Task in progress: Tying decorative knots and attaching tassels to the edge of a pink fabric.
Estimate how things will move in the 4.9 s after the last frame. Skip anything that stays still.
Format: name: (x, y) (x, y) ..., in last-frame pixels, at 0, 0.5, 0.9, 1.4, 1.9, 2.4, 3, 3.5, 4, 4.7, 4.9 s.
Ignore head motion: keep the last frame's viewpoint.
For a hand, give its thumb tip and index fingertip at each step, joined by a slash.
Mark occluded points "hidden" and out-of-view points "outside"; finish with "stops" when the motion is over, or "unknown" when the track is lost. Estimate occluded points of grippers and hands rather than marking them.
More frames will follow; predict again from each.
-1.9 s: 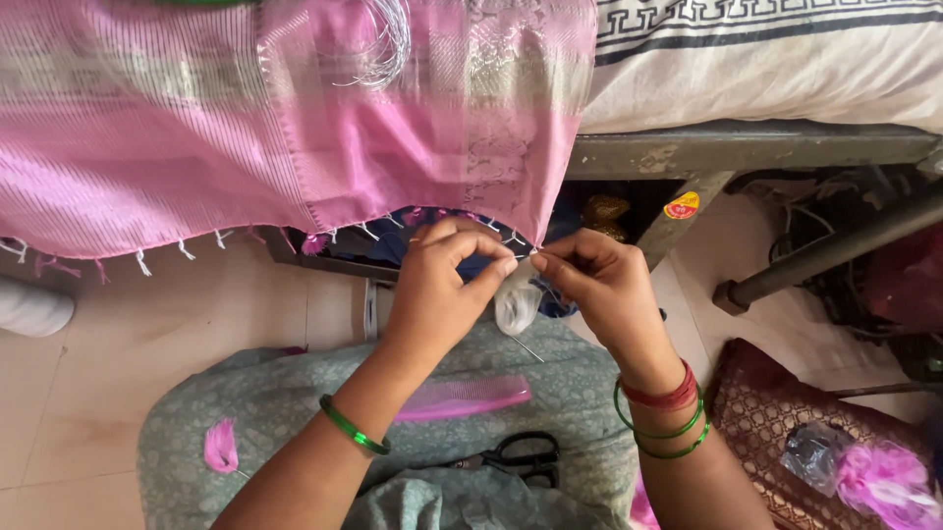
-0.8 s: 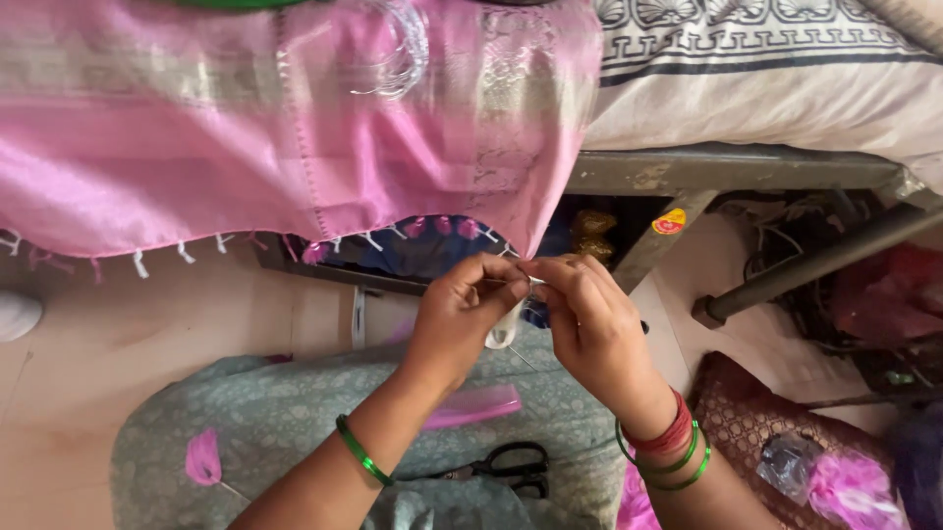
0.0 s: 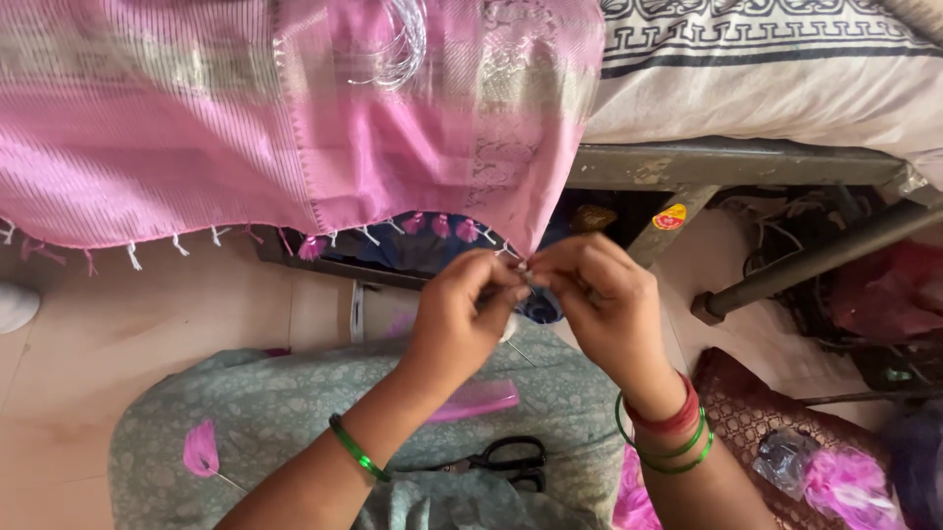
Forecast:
white thread bundle with needle: (508, 325) (489, 316) (503, 317) (506, 309) (493, 312) (498, 321) (493, 323) (500, 320) (508, 321) (504, 309) (503, 307)
pink fabric with tassels: (309, 118) (290, 120) (312, 116) (307, 115) (295, 112) (298, 108) (295, 109) (301, 112) (302, 112) (293, 112) (294, 98)
left hand: (525, 291)/(515, 289) (526, 310)/(525, 294) (524, 263)/(534, 239) (516, 272)/(510, 263) (503, 257)/(492, 260) (525, 275)/(525, 263) (511, 270)/(505, 268) (525, 279)/(517, 269) (535, 286)/(531, 273) (503, 258)/(495, 261) (515, 277)/(512, 272)
right hand: (548, 277)/(545, 271) (533, 287)/(531, 281) (545, 288)/(545, 286) (568, 283)/(545, 265) (571, 285)/(543, 266) (545, 265)/(546, 252) (523, 273)/(510, 253) (546, 278)/(536, 263) (544, 295)/(550, 272) (551, 273)/(559, 274) (530, 293)/(531, 290)

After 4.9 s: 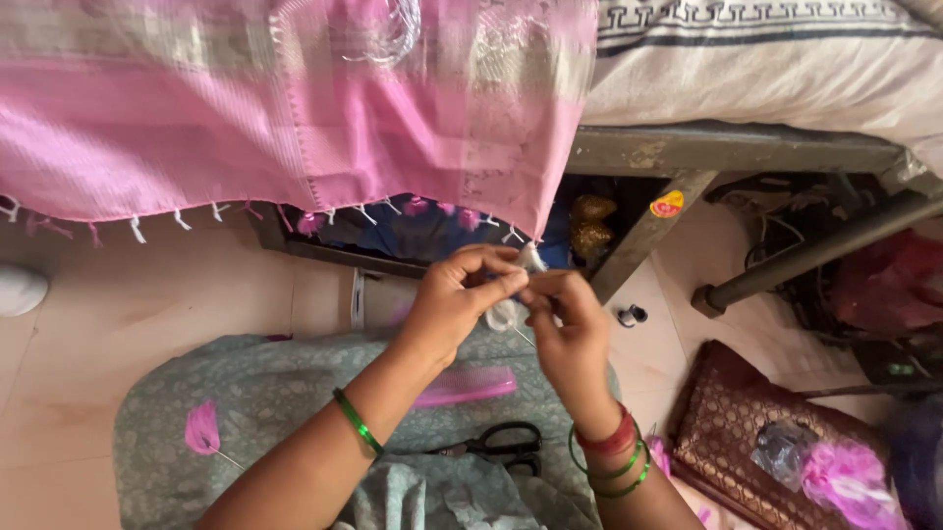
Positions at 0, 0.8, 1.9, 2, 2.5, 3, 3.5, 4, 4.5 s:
white thread bundle with needle: (504, 309) (502, 293) (494, 298) (490, 300) (490, 308) (493, 307) (493, 287) (496, 301) (492, 306)
black-handled scissors: (479, 446) (479, 446) (607, 386) (609, 386) (601, 350) (606, 347) (634, 345) (657, 301) (594, 253)
pink fabric with tassels: (302, 106) (299, 62) (283, 77) (283, 82) (283, 101) (287, 98) (292, 94) (299, 96) (285, 98)
left hand: (516, 279)/(513, 275) (519, 240)/(514, 241) (495, 217)/(491, 217) (488, 225)/(486, 224) (484, 243)/(476, 250) (487, 245)/(480, 248) (500, 214)/(497, 194) (518, 228)/(524, 225) (506, 242)/(520, 243)

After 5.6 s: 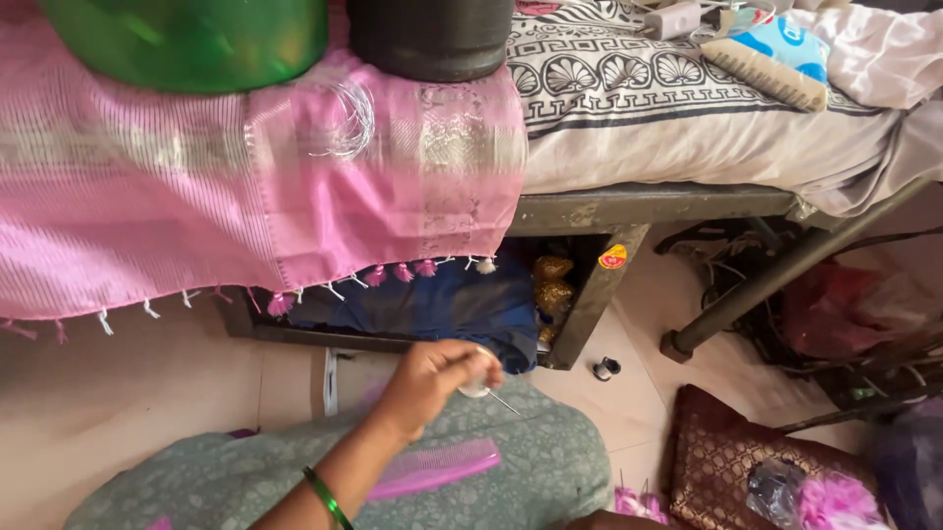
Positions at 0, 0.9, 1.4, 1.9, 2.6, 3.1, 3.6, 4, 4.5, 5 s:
white thread bundle with needle: (476, 383) (410, 411) (463, 372) hidden hidden (541, 405) (544, 415) (620, 405) (538, 433) (403, 417)
left hand: (481, 359)/(496, 369) (276, 368)/(290, 362) (385, 403)/(381, 410) (445, 415)/(439, 366) (439, 414)/(452, 388) (428, 441)/(424, 394) (430, 459)/(420, 459) (470, 444)/(476, 420) (490, 457)/(492, 439) (297, 394)/(301, 384)

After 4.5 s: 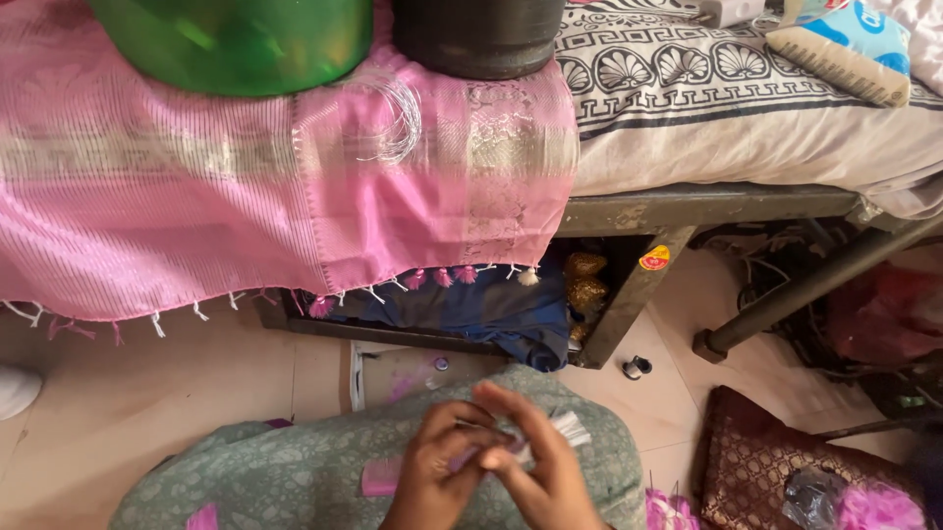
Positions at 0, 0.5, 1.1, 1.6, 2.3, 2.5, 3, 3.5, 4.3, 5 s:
white thread bundle with needle: (548, 437) (411, 416) (508, 423) (511, 419) (518, 432) (518, 442) (520, 442) (524, 447) stops
pink plastic comb: (389, 477) (389, 477) (458, 469) (505, 466) (549, 434) (644, 406) (580, 411) (610, 402) (657, 401) (651, 415)
left hand: (498, 460)/(501, 442) (304, 393)/(307, 383) (419, 424)/(422, 423) (419, 429)/(422, 430) (441, 455)/(438, 463) (437, 458)/(434, 466) (439, 456)/(437, 462) stops
right hand: (487, 450)/(492, 428) (513, 447)/(507, 450) (483, 500)/(460, 471) (547, 501)/(538, 481) (615, 454)/(614, 447) (651, 443)/(662, 442) (637, 446)/(636, 433) (646, 441)/(649, 432) (646, 448)/(643, 426) (652, 465)/(650, 442)

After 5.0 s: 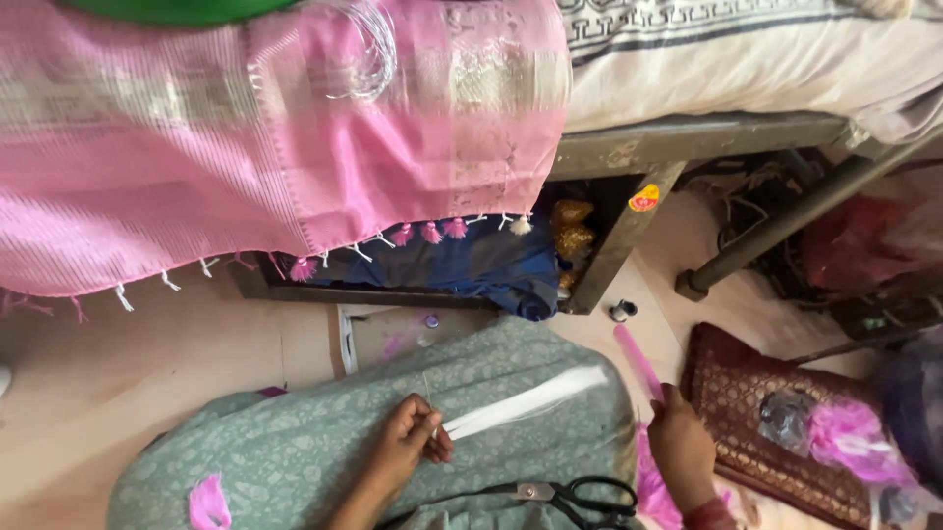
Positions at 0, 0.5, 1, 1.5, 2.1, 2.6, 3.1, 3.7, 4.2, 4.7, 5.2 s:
white thread bundle with needle: (523, 403) (520, 397) (434, 406) (481, 405) (637, 333) (592, 371) (542, 322) (523, 308) (524, 312) (527, 309) (513, 334)
pink plastic comb: (641, 367) (530, 404) (616, 374) (486, 466) stops
pink fabric with tassels: (280, 140) (280, 140) (280, 140) (280, 140) (280, 140) (284, 185) (288, 182) (294, 192) (297, 193) (281, 204) (280, 191)
left hand: (436, 412)/(434, 421) (432, 414)/(431, 422) (339, 364)/(337, 372) (470, 399)/(473, 388) (482, 399)/(474, 402) (497, 260)/(493, 245) (498, 279)/(498, 271) (506, 302)/(505, 289) (507, 304)/(508, 295) (512, 309)/(512, 300) (519, 281)/(538, 281)
right hand: (643, 414)/(641, 392) (616, 437)/(602, 403) (656, 428)/(644, 408) (492, 399)/(487, 380) (845, 235)/(828, 246) (606, 299)/(606, 289) (541, 297)/(533, 281) (546, 292)/(525, 274) (546, 295)/(525, 275) (541, 297)/(536, 284) (560, 280)/(557, 268)

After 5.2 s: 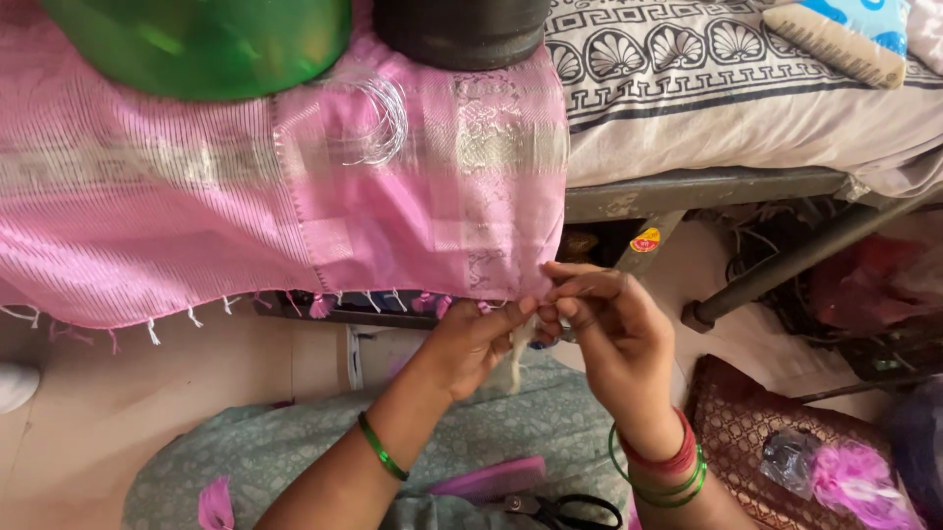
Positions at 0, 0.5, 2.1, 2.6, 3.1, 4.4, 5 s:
white thread bundle with needle: (517, 353) (523, 335) (712, 185) (714, 290) (496, 392) (520, 337) (525, 343)
pink fabric with tassels: (292, 194) (279, 192) (299, 199) (303, 192) (289, 184) (289, 157) (295, 168)
left hand: (526, 299)/(545, 299) (519, 297)/(534, 305) (531, 309)/(540, 303) (520, 304)/(527, 301) (504, 300)/(515, 297) (512, 264)/(520, 272) (493, 300)/(504, 282)
right hand: (567, 303)/(564, 291) (558, 294)/(566, 285) (889, 125)/(895, 117) unknown

